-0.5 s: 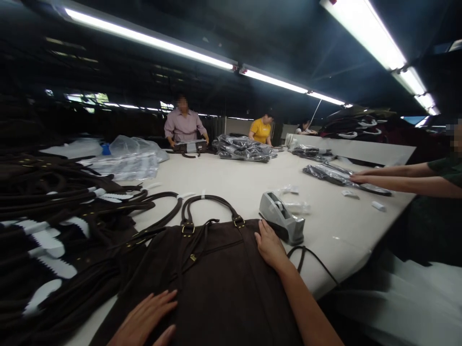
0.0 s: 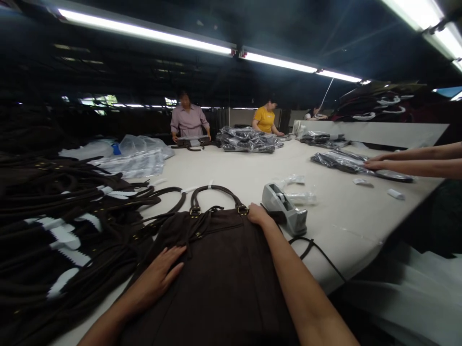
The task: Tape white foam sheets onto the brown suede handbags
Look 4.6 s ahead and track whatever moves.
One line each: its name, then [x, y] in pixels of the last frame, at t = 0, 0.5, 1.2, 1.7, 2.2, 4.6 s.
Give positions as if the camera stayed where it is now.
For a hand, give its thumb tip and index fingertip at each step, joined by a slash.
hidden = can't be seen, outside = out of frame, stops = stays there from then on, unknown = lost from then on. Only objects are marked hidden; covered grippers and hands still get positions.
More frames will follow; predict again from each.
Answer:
brown suede handbag: [211, 279] [219, 285] [210, 277] [204, 254] [203, 251] [247, 235]
left hand: [181, 267]/[186, 250] [184, 273]/[185, 253] [175, 270]/[177, 252] [164, 272]/[172, 255] [171, 270]/[187, 260] unknown
right hand: [248, 214]/[247, 210] [277, 265]/[267, 251] [295, 300]/[274, 284] [280, 267]/[262, 247] [241, 237]/[248, 240] [276, 272]/[277, 249]

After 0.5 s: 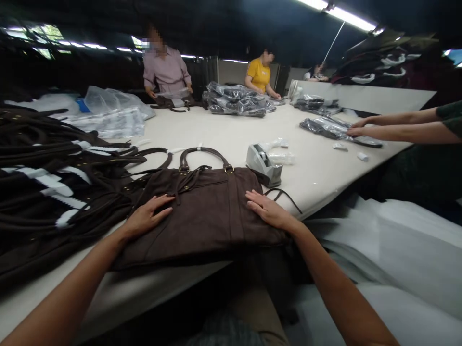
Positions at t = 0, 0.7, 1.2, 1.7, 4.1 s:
brown suede handbag: [204, 216] [195, 211] [190, 196] [189, 194] [226, 181]
left hand: [174, 208]/[174, 198] [166, 207]/[167, 197] [157, 209]/[162, 199] [162, 207]/[176, 201] unknown
right hand: [249, 201]/[244, 194] [259, 221]/[246, 213] [253, 205]/[240, 191] [222, 183]/[229, 187] [249, 206]/[251, 192]

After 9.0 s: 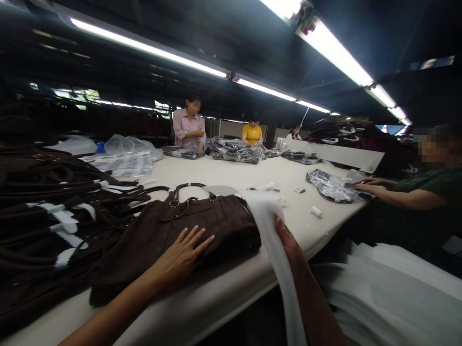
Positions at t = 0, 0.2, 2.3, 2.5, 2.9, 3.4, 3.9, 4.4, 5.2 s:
brown suede handbag: [184, 235] [178, 241] [193, 224] [191, 233] [189, 235] [193, 232] [186, 235] stops
white foam sheet: [278, 255] [246, 270] hidden hidden hidden [208, 291] [222, 314] [225, 288] [202, 236]
left hand: [197, 259]/[214, 238] [187, 265]/[214, 247] [192, 228]/[216, 213] [190, 249]/[215, 233] [195, 252]/[217, 236] [197, 250]/[215, 238] [178, 256]/[205, 241] unknown
right hand: [270, 212]/[260, 211] [242, 215]/[236, 218] unknown

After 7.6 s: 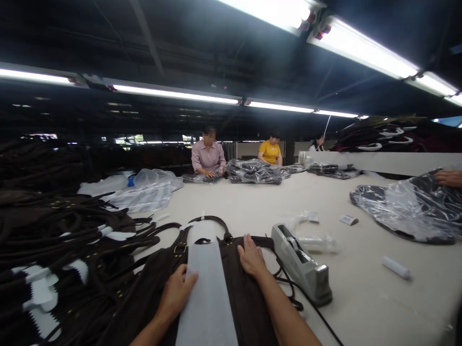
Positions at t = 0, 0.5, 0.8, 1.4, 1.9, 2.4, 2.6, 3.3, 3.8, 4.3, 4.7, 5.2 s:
brown suede handbag: [206, 303] [210, 302] [210, 297] [209, 293] [208, 295] [200, 294] [204, 303] [200, 300] [204, 285] [205, 303] [203, 301] [208, 305]
white foam sheet: [206, 298] [213, 296] [215, 287] [212, 282] [212, 283] [196, 281] [204, 292] [202, 291] [209, 277] [210, 296] [204, 294] [192, 303]
left hand: [197, 272]/[195, 273] [195, 273]/[195, 264] [193, 272]/[189, 257] [196, 269]/[198, 261] [201, 269]/[199, 274] [178, 250]/[182, 245] [189, 256]/[192, 260] [193, 260]/[189, 269] [197, 263]/[196, 269] [200, 265]/[197, 271] [194, 257]/[194, 261] [200, 281]/[203, 281]
right hand: [239, 247]/[244, 237] [213, 234]/[213, 235] [210, 231]/[216, 231] [204, 222]/[206, 222] [209, 235]/[211, 237] [210, 259]/[207, 263] [212, 267]/[208, 269] [212, 281]/[214, 277] [214, 278]/[206, 279] [210, 290]/[207, 288] [214, 287]/[213, 288] [226, 243]/[225, 241]

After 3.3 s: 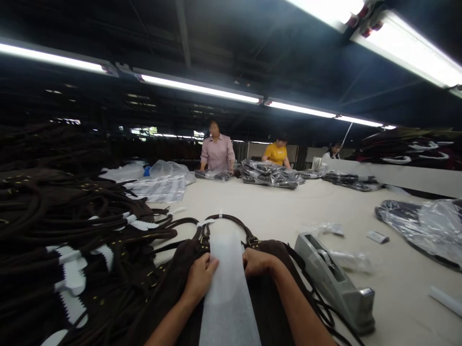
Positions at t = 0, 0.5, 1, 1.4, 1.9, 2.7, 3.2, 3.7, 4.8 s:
brown suede handbag: [227, 303] [231, 288] [233, 308] [231, 305] [241, 312] [230, 327] [232, 323] hidden hidden
white foam sheet: [228, 293] [235, 279] [237, 300] [231, 297] [219, 306] [231, 324] [232, 327] [240, 330] [242, 332]
left hand: [218, 259]/[213, 268] [222, 262]/[221, 269] [226, 266]/[222, 271] [222, 257]/[219, 260] [233, 285]/[232, 283] [226, 265]/[223, 267] [228, 264]/[222, 267] unknown
right hand: [240, 285]/[241, 280] [243, 283]/[234, 282] [240, 295]/[236, 292] [242, 292]/[241, 292] [253, 246]/[251, 243] [244, 278]/[239, 280] [250, 273]/[249, 274] [257, 265]/[254, 265] [256, 270]/[254, 271]

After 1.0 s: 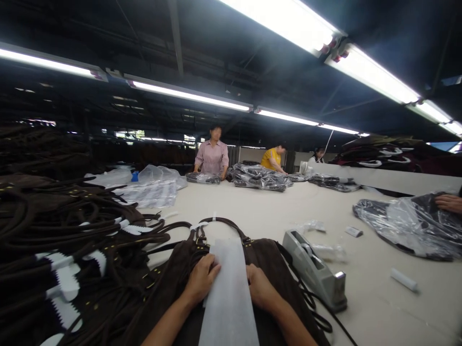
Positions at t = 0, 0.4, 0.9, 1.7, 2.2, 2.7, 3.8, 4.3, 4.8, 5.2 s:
brown suede handbag: [227, 303] [225, 300] [234, 303] [224, 321] [225, 318] hidden hidden [219, 306] [219, 313] [220, 318]
white foam sheet: [230, 296] [224, 293] [213, 302] [225, 315] [226, 319] [234, 316] [235, 317] [230, 302] [227, 311] [227, 318]
left hand: [219, 265]/[216, 270] [215, 256]/[213, 260] [226, 279]/[225, 279] [219, 264]/[216, 267] [221, 264]/[216, 267] unknown
right hand: [233, 290]/[229, 287] [235, 287]/[234, 288] [244, 245]/[243, 242] [236, 273]/[232, 275] [242, 266]/[240, 268] [248, 258]/[245, 260] [247, 263]/[245, 265] [239, 274]/[239, 275] [240, 292]/[237, 292] [240, 293]/[240, 290]

